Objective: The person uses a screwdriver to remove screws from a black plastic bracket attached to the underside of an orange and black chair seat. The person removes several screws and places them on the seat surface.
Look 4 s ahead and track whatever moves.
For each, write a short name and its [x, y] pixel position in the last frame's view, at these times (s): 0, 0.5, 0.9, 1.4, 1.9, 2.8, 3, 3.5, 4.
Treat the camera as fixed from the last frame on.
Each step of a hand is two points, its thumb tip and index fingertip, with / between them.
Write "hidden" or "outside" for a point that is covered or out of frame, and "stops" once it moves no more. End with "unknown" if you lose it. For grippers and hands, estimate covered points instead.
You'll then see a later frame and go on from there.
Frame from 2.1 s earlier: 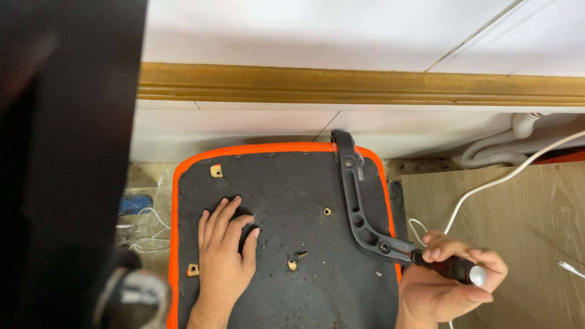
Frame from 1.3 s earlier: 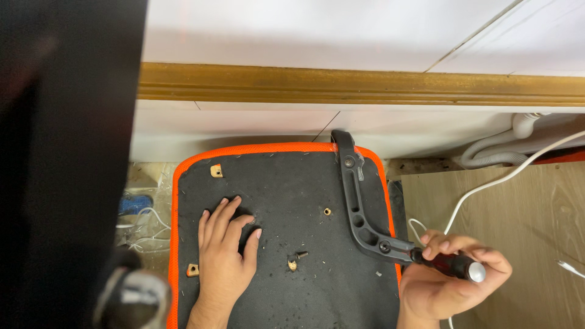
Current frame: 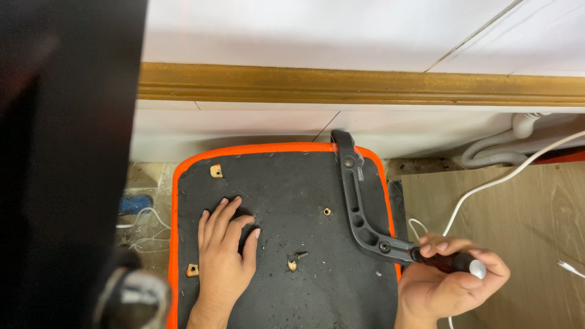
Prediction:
red and black screwdriver with silver cap: [445, 260] [446, 260] [445, 261] [448, 261] [447, 258] [441, 250] [440, 251] [450, 256] [444, 246]
right hand: [482, 285]/[464, 255] [492, 291]/[458, 256] [490, 292]/[459, 255] [475, 284]/[466, 253] [476, 283]/[462, 250] [459, 270]/[449, 238] [439, 267]/[450, 241] [454, 270]/[446, 243] [477, 258]/[430, 241]

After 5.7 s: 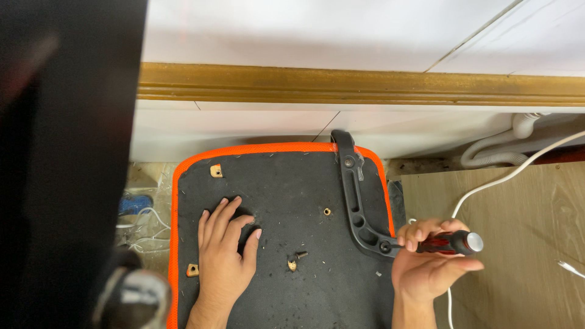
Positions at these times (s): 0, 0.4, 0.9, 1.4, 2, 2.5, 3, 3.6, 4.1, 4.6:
red and black screwdriver with silver cap: [442, 243] [447, 243] [447, 243] [447, 247] [447, 250] [442, 251] [449, 257] [437, 257] [442, 259] [430, 252]
right hand: [481, 265]/[436, 236] [483, 262]/[443, 235] [491, 262]/[438, 238] [488, 268]/[439, 241] [489, 277]/[446, 240] [490, 283]/[433, 248] [504, 293]/[439, 256] [442, 277]/[458, 248] [436, 270]/[460, 249] [422, 261]/[454, 249]

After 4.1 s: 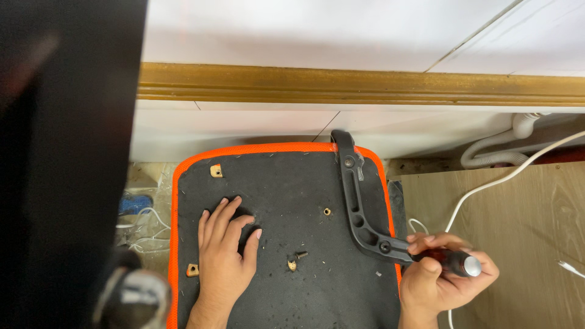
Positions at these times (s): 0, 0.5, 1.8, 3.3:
red and black screwdriver with silver cap: [441, 259] [430, 251] [445, 255] [441, 251]
left hand: [256, 232]/[249, 221] [256, 232]/[249, 220] [376, 287]/[383, 258] [373, 290]/[378, 253]
right hand: [435, 270]/[459, 249] [421, 261]/[453, 249] [413, 247]/[429, 238] [399, 247]/[413, 237]

